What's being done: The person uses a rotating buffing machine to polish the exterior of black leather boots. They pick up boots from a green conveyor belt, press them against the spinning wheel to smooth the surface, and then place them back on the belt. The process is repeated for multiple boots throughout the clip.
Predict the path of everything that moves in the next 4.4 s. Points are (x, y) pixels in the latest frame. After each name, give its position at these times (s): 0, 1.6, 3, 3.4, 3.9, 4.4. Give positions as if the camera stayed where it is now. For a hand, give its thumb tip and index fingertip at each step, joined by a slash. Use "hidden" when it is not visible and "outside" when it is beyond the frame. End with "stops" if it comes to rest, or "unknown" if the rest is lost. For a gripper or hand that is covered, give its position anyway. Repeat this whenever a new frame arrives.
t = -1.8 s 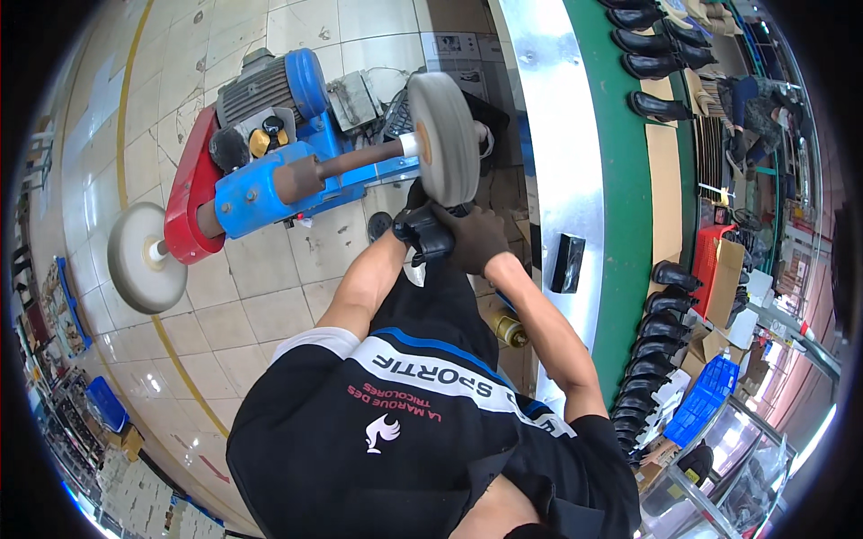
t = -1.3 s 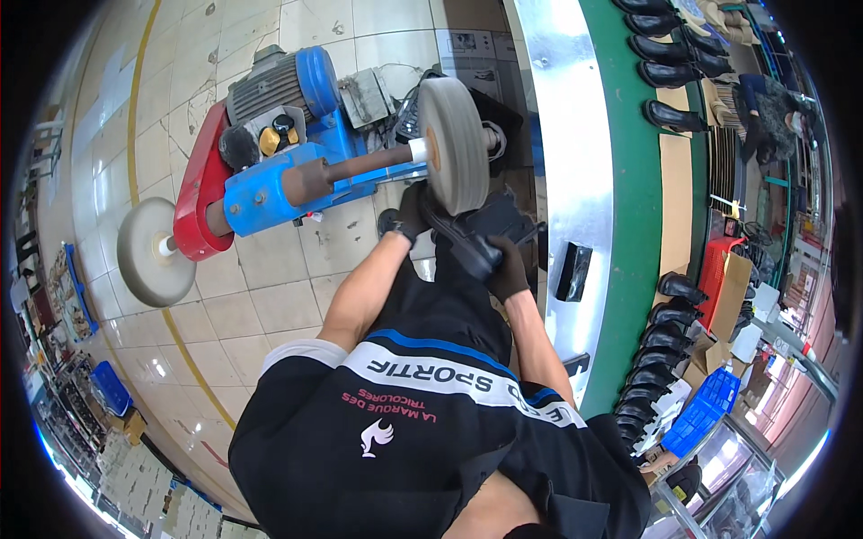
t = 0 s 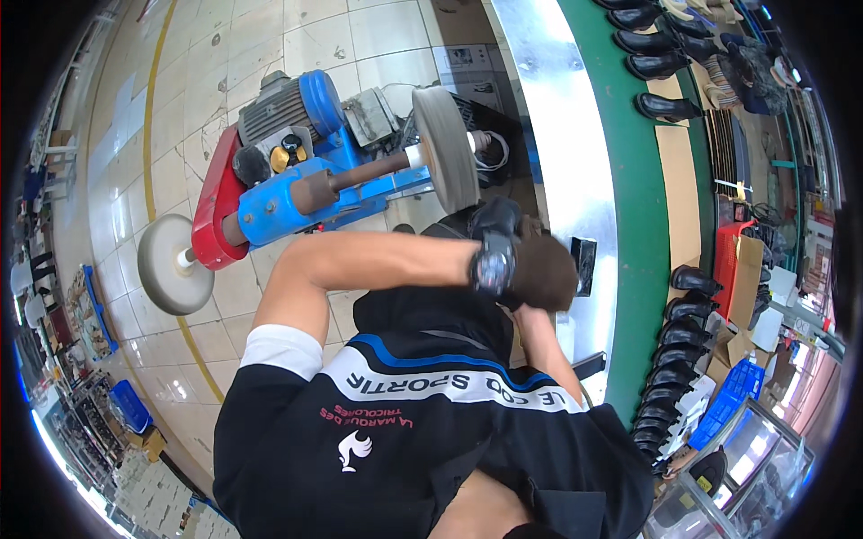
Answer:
black leather ankle boot: (488, 229) (460, 259) (456, 249) (473, 247) (483, 241) (456, 229)
left hand: (560, 303)/(550, 287) (444, 217)/(461, 214) (426, 226)/(443, 227) (437, 213)/(457, 220) (452, 211)/(475, 202) (415, 231)/(432, 211)
right hand: (504, 250)/(485, 243) (469, 282)/(484, 239) (472, 290)/(488, 252) (491, 272)/(506, 244) (515, 240)/(518, 223) (489, 201)/(470, 201)

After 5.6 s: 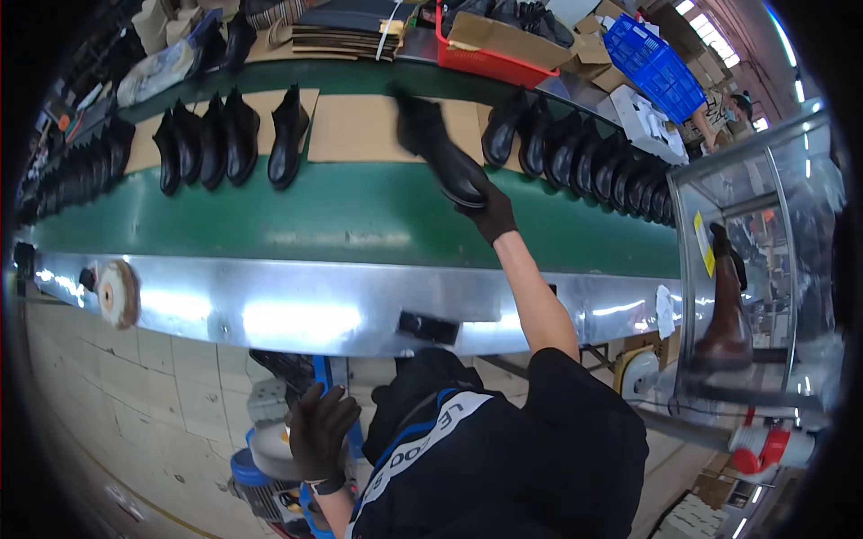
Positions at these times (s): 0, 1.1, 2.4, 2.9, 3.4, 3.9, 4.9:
black leather ankle boot: (437, 148) (483, 126) stops
black leather ankle boot: (287, 137) (286, 142) (391, 431) (366, 415) (397, 444) (370, 439) (369, 451)
left hand: (292, 412)/(319, 387) (331, 418)/(333, 408) (335, 435)/(335, 417) (310, 411)/(313, 399) (330, 449)/(341, 427) (349, 407)/(357, 392) (329, 474)/(337, 467)
right hand: (475, 179)/(470, 175) (275, 140)/(303, 133) (410, 429)/(405, 413) (363, 416)/(363, 416) (452, 429)/(415, 415) (385, 443)/(354, 437) (366, 400)/(379, 409)

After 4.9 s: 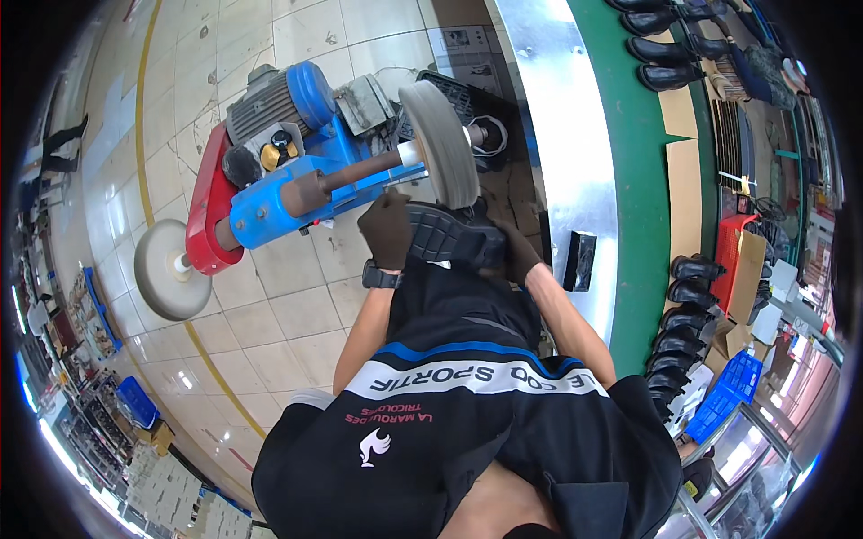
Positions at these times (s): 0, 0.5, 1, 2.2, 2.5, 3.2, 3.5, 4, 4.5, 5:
black leather ankle boot: (452, 237) (464, 243) (483, 246) (445, 243) (459, 254) (485, 256) (480, 233) (478, 253) (454, 214) (432, 207)
left hand: (398, 192)/(406, 199) (533, 232)/(531, 226) (419, 203)/(426, 205) (402, 217)/(411, 219) (430, 221)/(444, 215) (456, 218)/(461, 190) (430, 172)/(462, 180) (448, 217)/(457, 213) (420, 183)/(428, 183) (404, 207)/(419, 196)
right hand: (497, 217)/(477, 232) (477, 220)/(459, 220) (490, 234)/(468, 234) (453, 296)/(470, 233) (479, 297)/(489, 241) (499, 268)/(506, 247) (488, 225)/(509, 216) (515, 242)/(501, 242) (467, 199)/(451, 195) (443, 207)/(439, 207)

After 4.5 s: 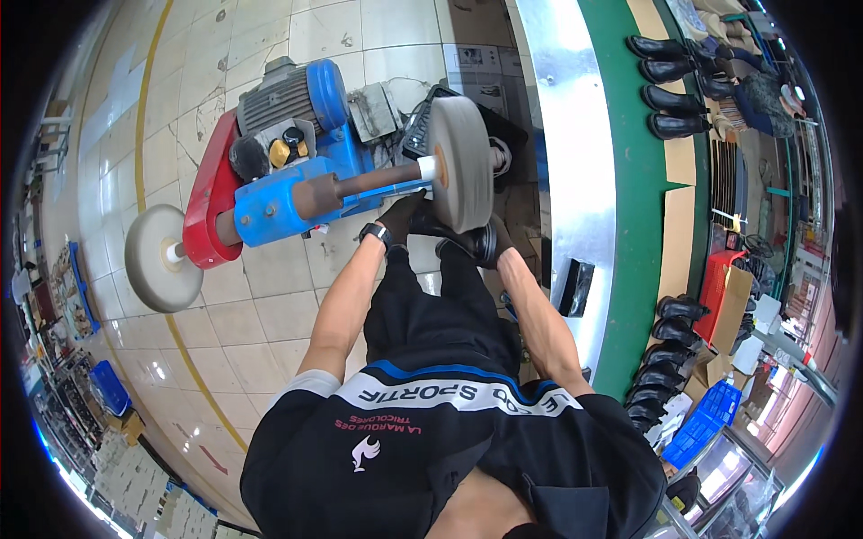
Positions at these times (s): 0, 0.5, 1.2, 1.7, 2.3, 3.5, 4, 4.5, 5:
black leather ankle boot: (458, 232) (433, 223) (465, 268) (674, 238) (698, 284) (682, 293) stops
black leather ankle boot: (677, 125) (677, 125) (677, 125) (677, 125) (677, 125) (677, 150) (677, 246) (544, 318) (507, 268)
left hand: (425, 198)/(432, 198) (405, 220)/(421, 210) (420, 257)/(427, 238) (631, 214)/(639, 204) (609, 198)/(606, 191) (510, 235)/(512, 217) (605, 212)/(618, 220) (472, 268)/(494, 266) (454, 202)/(461, 196)
right hand: (473, 218)/(457, 213) (444, 224)/(439, 223) (496, 243)/(476, 254) (636, 315)/(660, 289) (682, 284)/(677, 278) (664, 144)/(659, 142) (635, 287)/(664, 236) (569, 357)/(556, 311) (518, 285)/(513, 280)

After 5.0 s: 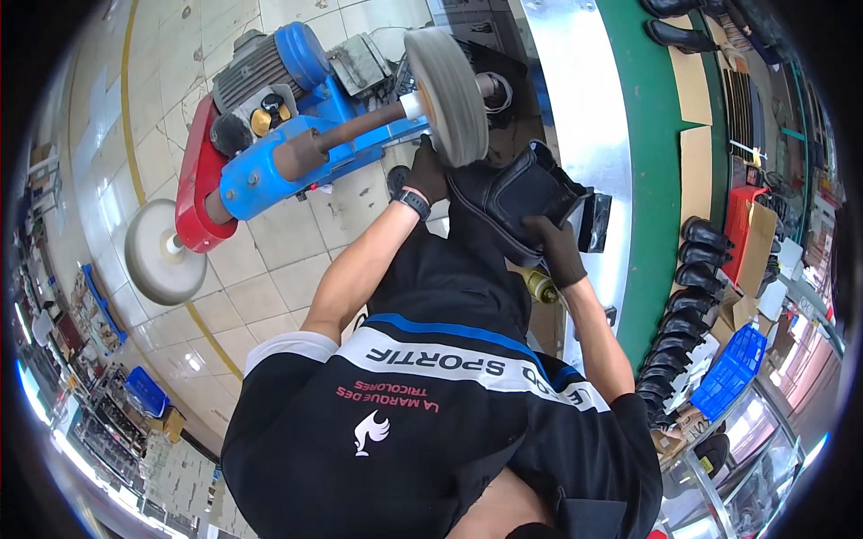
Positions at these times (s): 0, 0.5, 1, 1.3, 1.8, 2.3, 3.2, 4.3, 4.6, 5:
black leather ankle boot: (515, 202) (473, 185) (490, 228) (454, 201) (481, 217) (505, 211) (467, 184) (483, 211) (495, 201) (476, 171)
left hand: (453, 138)/(462, 133) (425, 110)/(444, 111) (438, 149)/(472, 158) (450, 147)/(471, 147) (461, 169)/(472, 157) (452, 147)/(469, 142) (417, 173)/(415, 164) (558, 200)/(559, 195) (500, 260)/(508, 242) (442, 128)/(459, 128)
right hand: (529, 221)/(524, 216) (478, 185)/(463, 184) (510, 273)/(518, 223) (489, 220)/(472, 180) (500, 255)/(509, 211) (513, 255)/(518, 233) (502, 171)/(481, 180) (454, 228)/(468, 175) (514, 202)/(486, 201) (473, 161)/(459, 165)

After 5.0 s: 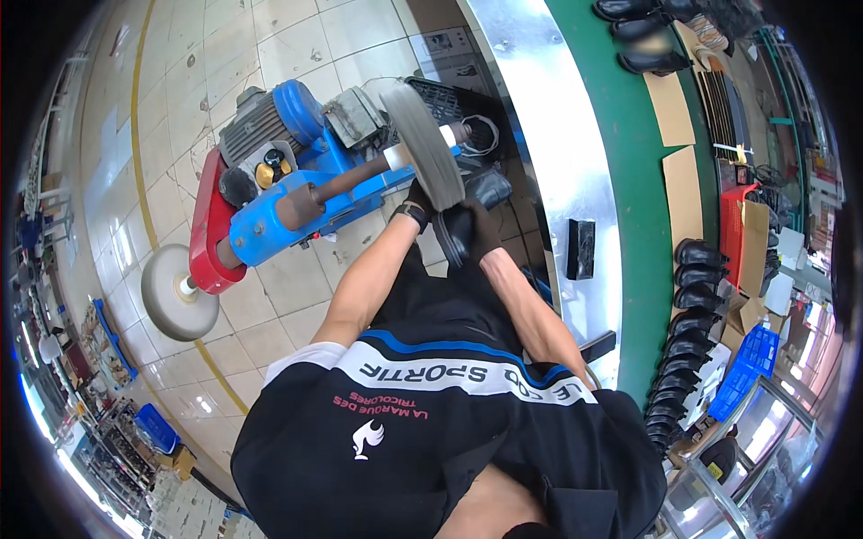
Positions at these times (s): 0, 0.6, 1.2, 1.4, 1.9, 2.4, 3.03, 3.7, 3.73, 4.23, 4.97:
black leather ankle boot: (467, 216) (468, 249) (467, 247) (471, 260) (487, 244) (463, 249) (433, 216) (471, 234) (483, 236) (702, 226) (693, 254)
left hand: (435, 176)/(451, 175) (435, 275)/(421, 226) (450, 229)/(458, 212) (455, 223)/(470, 214) (442, 189)/(469, 186) (423, 215)/(443, 211) (408, 207)/(415, 201) (429, 246)/(433, 227) (444, 248)/(446, 228) (515, 152)/(522, 174) (502, 200)/(490, 207)
right hand: (463, 206)/(451, 210) (478, 242)/(456, 256) (484, 294)/(497, 239) (484, 289)/(494, 244) (530, 241)/(510, 233) (493, 268)/(499, 240) (470, 190)/(447, 198) (489, 224)/(486, 230) (504, 237)/(502, 237) (683, 257)/(676, 247) (632, 238)/(629, 245)

